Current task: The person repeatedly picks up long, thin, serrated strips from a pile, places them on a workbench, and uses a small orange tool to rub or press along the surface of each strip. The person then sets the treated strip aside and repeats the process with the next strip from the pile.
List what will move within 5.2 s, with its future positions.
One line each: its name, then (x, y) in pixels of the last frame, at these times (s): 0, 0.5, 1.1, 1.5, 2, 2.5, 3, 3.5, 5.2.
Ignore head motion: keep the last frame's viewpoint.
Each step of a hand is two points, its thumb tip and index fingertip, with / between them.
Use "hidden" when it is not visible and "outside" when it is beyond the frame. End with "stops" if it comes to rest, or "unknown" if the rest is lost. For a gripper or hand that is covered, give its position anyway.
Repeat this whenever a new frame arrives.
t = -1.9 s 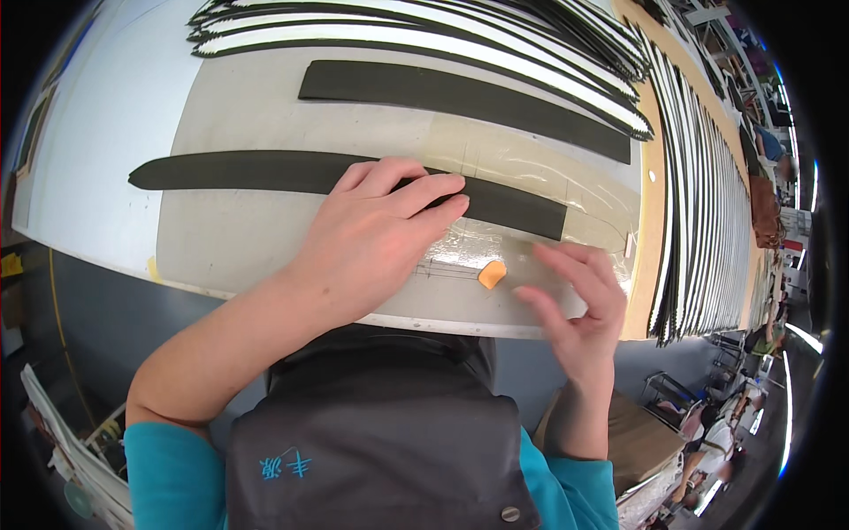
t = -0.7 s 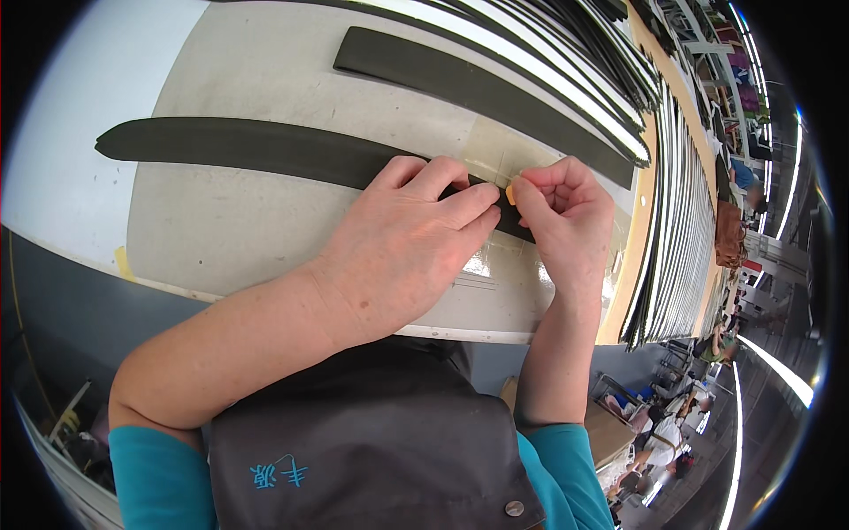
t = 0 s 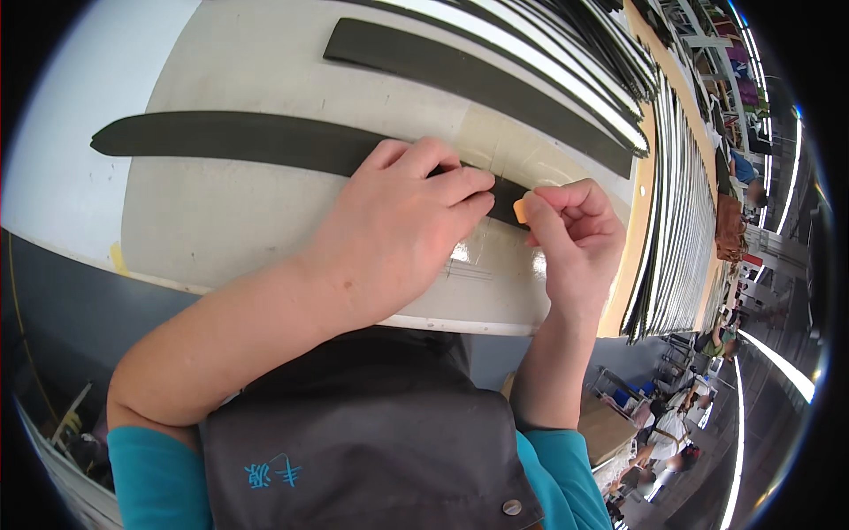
black and white serrated strip: (329, 148) (329, 147) (344, 148) (364, 155) hidden (361, 135) (400, 146) (469, 195) (426, 182)
small orange chalk tool: (520, 211) (497, 217) (521, 276) (533, 279) stops
left hand: (448, 231)/(478, 203) (449, 231)/(478, 202) (446, 231)/(478, 198) (477, 206)/(493, 177) unknown
right hand: (527, 195)/(539, 199) (503, 203)/(513, 209) (528, 267)/(533, 262) (539, 283)/(549, 271) (603, 200)/(702, 171) (578, 220)/(592, 204) (544, 245)/(568, 211) (565, 274)/(591, 246) (584, 260)/(612, 238)

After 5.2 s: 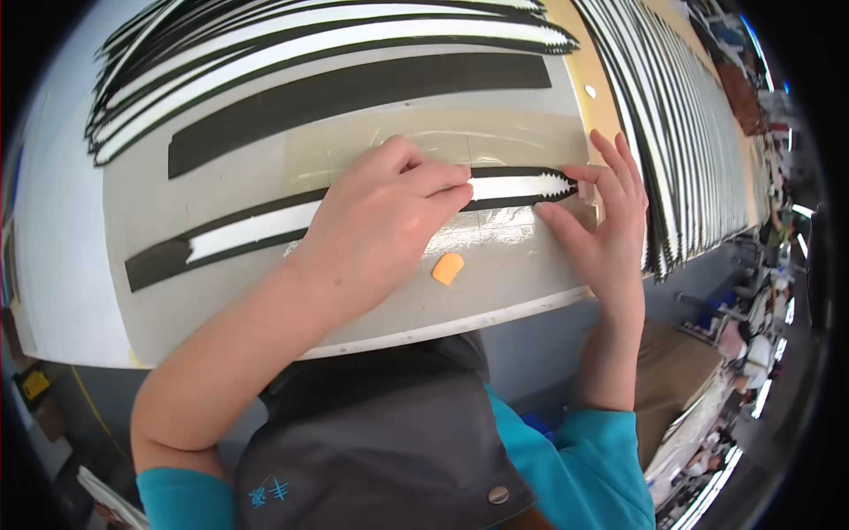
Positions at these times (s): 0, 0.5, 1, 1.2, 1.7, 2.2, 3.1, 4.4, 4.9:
black and white serrated strip: (313, 213) (322, 202) (315, 205) (289, 206) (260, 203) (260, 219) (258, 226) (250, 229) (232, 237)
left hand: (424, 215)/(460, 191) (424, 210)/(467, 188) (453, 205)/(465, 170) (469, 194)/(456, 149) (410, 206)/(425, 177) (382, 213)/(400, 188) (376, 217)/(401, 197) (362, 227)/(384, 197) (358, 225)/(370, 186)
right hand: (551, 206)/(573, 166) (497, 185)/(504, 167) (490, 187)/(493, 187) (488, 189)/(487, 188) (502, 226)/(469, 184) (503, 236)/(464, 189) (478, 220)/(464, 180) (455, 208)/(456, 177) (460, 181)/(472, 159)

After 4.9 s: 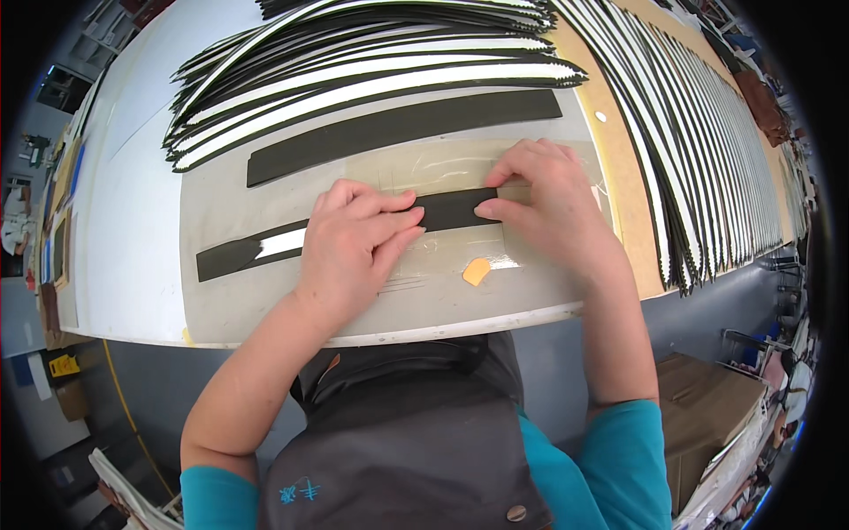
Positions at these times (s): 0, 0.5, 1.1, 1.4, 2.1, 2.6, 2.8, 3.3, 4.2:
black and white serrated strip: (300, 238) (301, 231) (316, 226) (315, 225) (316, 225) (290, 228) (290, 228) (400, 222) (338, 214)
left hand: (406, 240)/(416, 206) (410, 238)/(420, 214) (413, 241)/(435, 214) (411, 240)/(434, 215) (408, 238)/(435, 216) (386, 244)/(395, 221) (386, 244)/(397, 222) (383, 247)/(392, 225) (419, 243)/(427, 224)
right hand: (491, 204)/(499, 185) (500, 233)/(489, 216) (494, 258)/(496, 216) (493, 258)/(495, 218) (494, 253)/(493, 214) (502, 252)/(498, 214) (505, 254)/(500, 215) (499, 263)/(495, 217) (529, 231)/(477, 198)

